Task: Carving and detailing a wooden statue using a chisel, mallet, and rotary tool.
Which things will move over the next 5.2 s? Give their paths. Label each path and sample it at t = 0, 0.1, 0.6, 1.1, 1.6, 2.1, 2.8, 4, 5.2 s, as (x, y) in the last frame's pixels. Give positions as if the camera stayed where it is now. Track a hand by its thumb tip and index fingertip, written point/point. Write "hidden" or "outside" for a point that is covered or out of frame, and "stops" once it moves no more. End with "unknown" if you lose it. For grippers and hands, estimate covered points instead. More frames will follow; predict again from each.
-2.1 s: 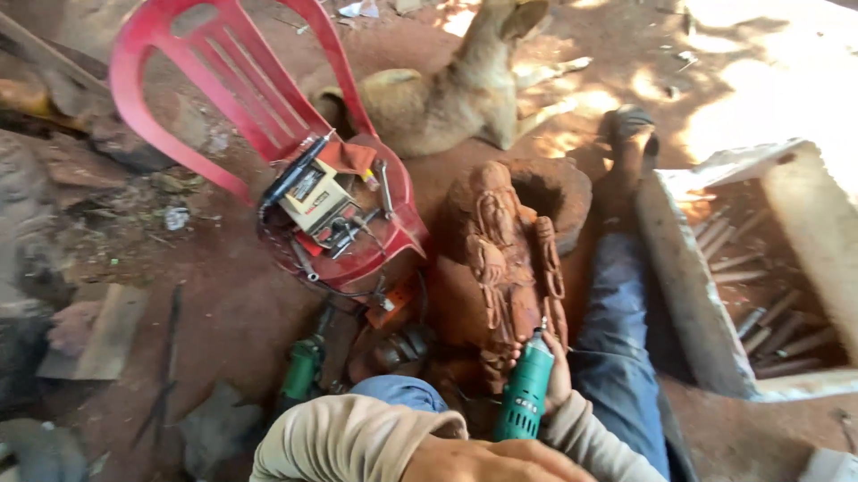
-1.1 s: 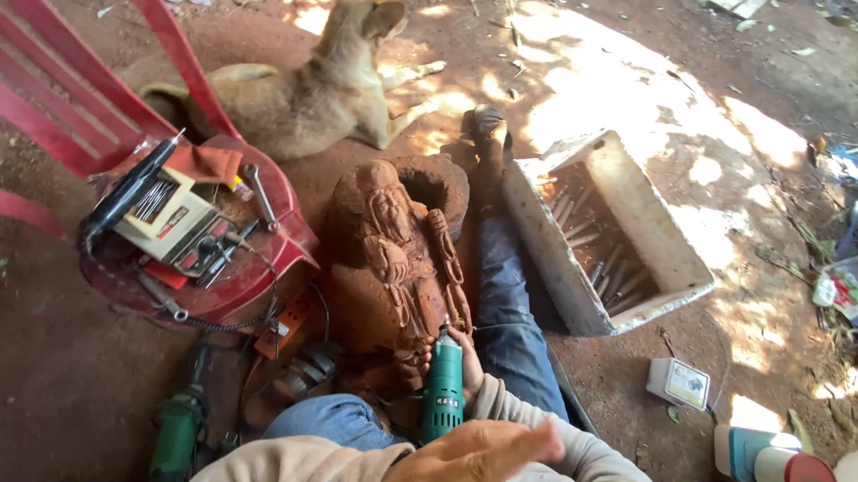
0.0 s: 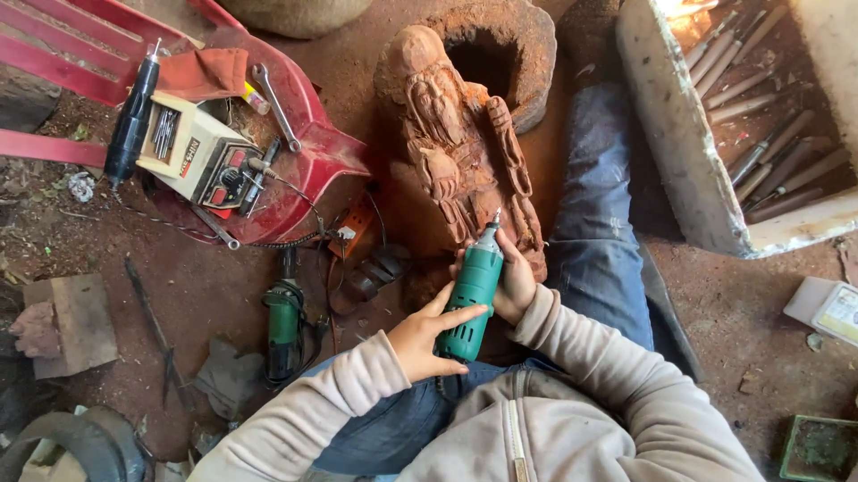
teal rotary tool: (472, 295) (471, 296) (478, 287) (477, 285) (477, 286) (476, 286) (442, 265) (449, 263) (445, 273)
left hand: (469, 373)/(489, 303) (472, 378)/(487, 306) (467, 366)/(486, 317) (469, 362)/(491, 332) (469, 362)/(490, 333) (466, 358)/(486, 335) (447, 297)/(436, 237) (464, 288)/(447, 232) (453, 295)/(433, 246)
right hand: (499, 234)/(481, 236) (496, 228)/(481, 234) (504, 215)/(483, 230) (500, 218)/(480, 231) (499, 219)/(480, 232) (498, 219)/(479, 232) (482, 204)/(456, 215) (485, 200)/(456, 216) (469, 202)/(456, 225)

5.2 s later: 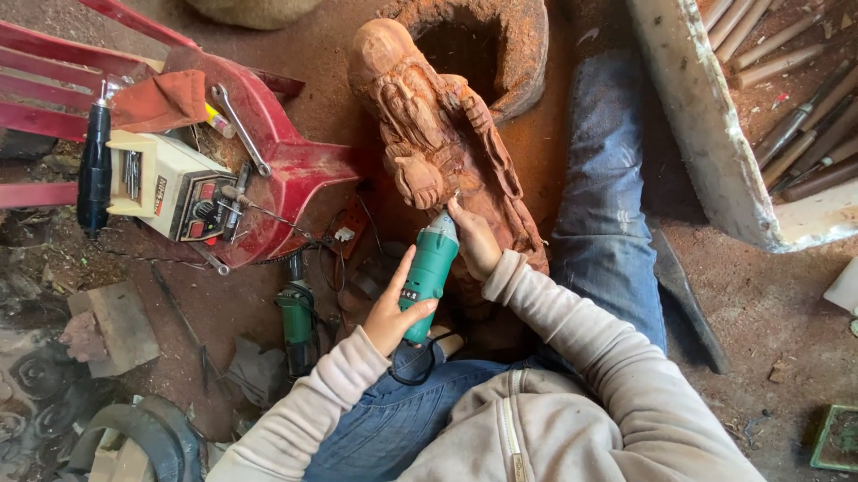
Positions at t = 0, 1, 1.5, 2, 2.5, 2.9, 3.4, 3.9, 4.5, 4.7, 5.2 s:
teal rotary tool: (429, 274) (437, 281) (439, 282) (443, 276) (451, 268) (424, 256) (408, 224) (410, 221) (411, 220) (411, 219) (422, 244)
left hand: (436, 299)/(415, 247) (450, 304)/(417, 257) (453, 304)/(420, 255) (463, 305)/(431, 249) (467, 300)/(440, 241) (432, 293)/(421, 226) (403, 253)/(412, 198) (410, 248)/(420, 191) (411, 247)/(421, 191) (411, 249)/(419, 191) (426, 274)/(421, 215)
right hand: (449, 198)/(439, 222) (443, 203)/(441, 229) (442, 204)/(441, 228) (456, 198)/(449, 223) (473, 196)/(456, 219) (461, 192)/(445, 211) (474, 184)/(448, 193) (477, 183)/(448, 193) (472, 184)/(443, 194) (469, 184)/(441, 194) (465, 190)/(439, 203)

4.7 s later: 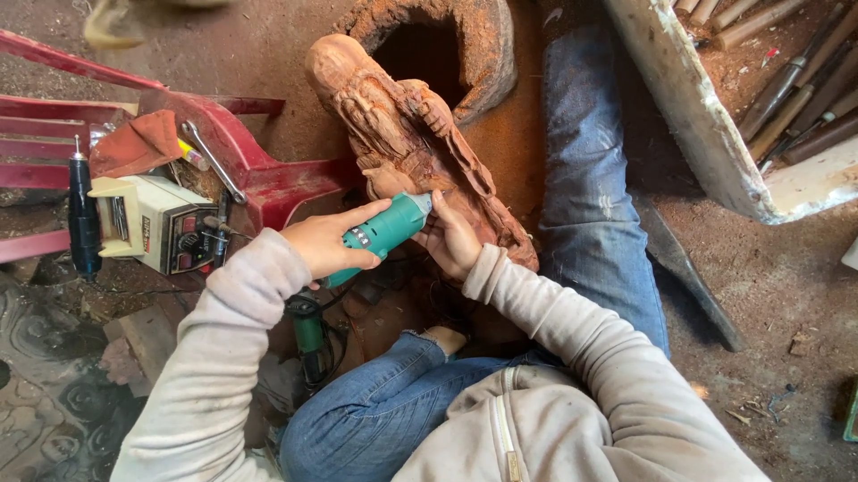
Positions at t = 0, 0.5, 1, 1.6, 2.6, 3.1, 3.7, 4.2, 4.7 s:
teal rotary tool: (382, 232) (397, 255) (405, 256) (404, 256) (448, 309) (445, 306) (401, 293) (277, 338) (409, 332)
left hand: (377, 263)/(385, 204) (399, 285)/(391, 227) (411, 291)/(399, 229) (408, 287)/(397, 227) (460, 380)/(453, 321) (464, 375)/(427, 289) (421, 318)/(400, 285) (309, 341)/(268, 336) (418, 333)/(405, 328)
right hand: (440, 189)/(414, 203) (436, 195)/(415, 211) (438, 192)/(417, 209) (436, 191)/(421, 211) (455, 238)/(438, 254) (457, 239)/(436, 264) (424, 271)/(411, 259) (519, 252)/(511, 248) (517, 261)/(511, 257)

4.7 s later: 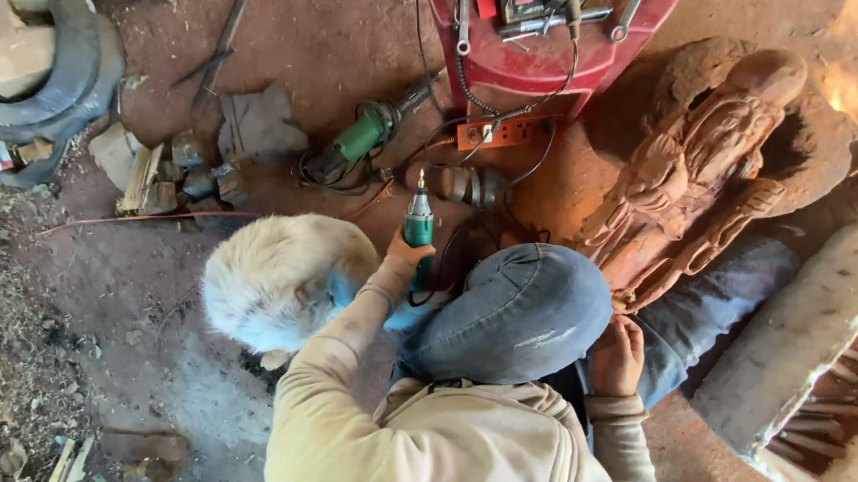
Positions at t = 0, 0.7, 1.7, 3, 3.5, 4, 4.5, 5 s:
teal rotary tool: (418, 234) (415, 238) (409, 208) hidden hidden hidden hidden hidden
left hand: (430, 248)/(414, 226) (433, 252)/(413, 241) (442, 234)/(398, 207) (566, 276)/(583, 247) (554, 256)/(571, 230) (559, 255)/(573, 228) (557, 253)/(570, 227) (541, 247)/(553, 219)
right hand: (623, 326)/(618, 318) (613, 323)/(614, 321) (648, 339)/(649, 331) (807, 418)/(808, 417) (761, 410)/(764, 405) (756, 407)/(757, 399) (760, 408)/(751, 399) (762, 410)/(751, 403)

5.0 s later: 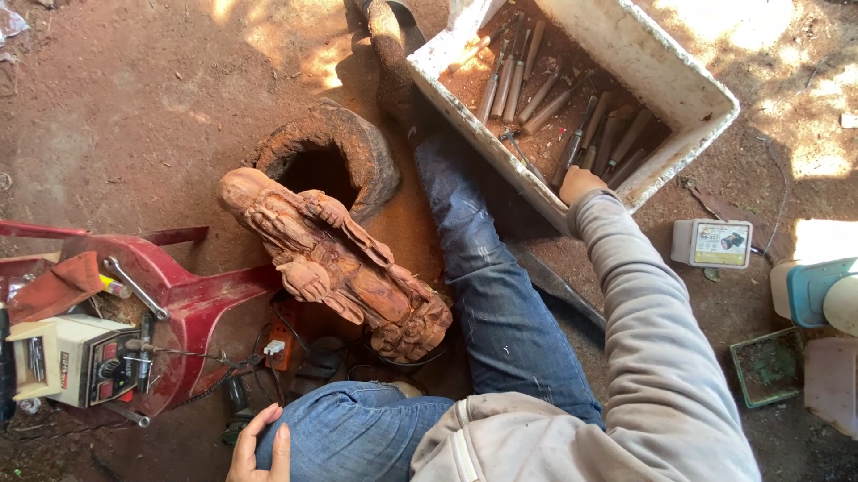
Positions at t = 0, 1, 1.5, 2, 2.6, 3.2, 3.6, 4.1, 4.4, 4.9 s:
wood-handled chisel: hidden hidden hidden hidden hidden hidden (523, 309) (451, 314) (439, 308) (404, 283)
long wooden mallet: (556, 288) (556, 288) (556, 288) (556, 288) (556, 288) (556, 288) (559, 276) (561, 263) (566, 260) (583, 275)
white foam box of chisels: (574, 103) (574, 103) (574, 103) (573, 118) (576, 123) (525, 128) stops
left hand: (287, 435)/(273, 414) (286, 430)/(272, 410) (276, 423)/(266, 402) (263, 447)/(256, 430) (263, 436)/(256, 420) (311, 433)/(291, 418) (490, 339)/(500, 328) (485, 312)/(472, 298) (486, 306)/(463, 286) (434, 267)/(438, 264)
right hand: (574, 183)/(574, 183) (560, 182)/(567, 168) (567, 178)/(570, 173) (529, 193)/(526, 196) (528, 206)/(526, 186) (557, 175)/(567, 168) (521, 290)/(515, 295) (560, 278)/(566, 255) (577, 274)/(576, 255) (590, 313)/(596, 295)

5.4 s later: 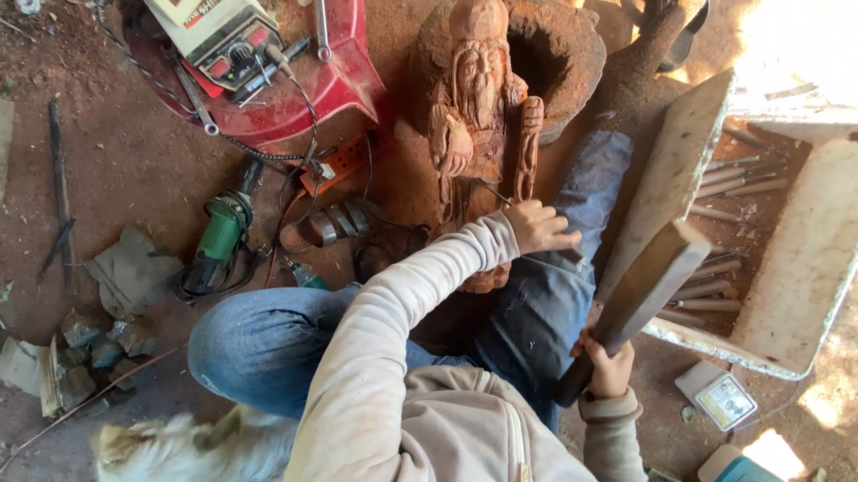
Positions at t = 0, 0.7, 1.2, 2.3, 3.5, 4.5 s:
wood-handled chisel: (531, 220) (521, 218) (521, 220) (518, 224) (497, 257) (519, 257)
long wooden mallet: (630, 311) (584, 293) (579, 293) (564, 284) (581, 298) (574, 307)
left hand: (562, 226)/(577, 231) (561, 225)/(563, 235) (564, 236)/(564, 242) (554, 231)/(552, 238) (535, 284)/(535, 284) (537, 283)/(540, 271)
right hand: (588, 343)/(590, 335) (534, 305)/(542, 307) (534, 305)/(547, 305) (519, 309)/(543, 299) (543, 316)/(560, 316) (543, 322)/(555, 323)

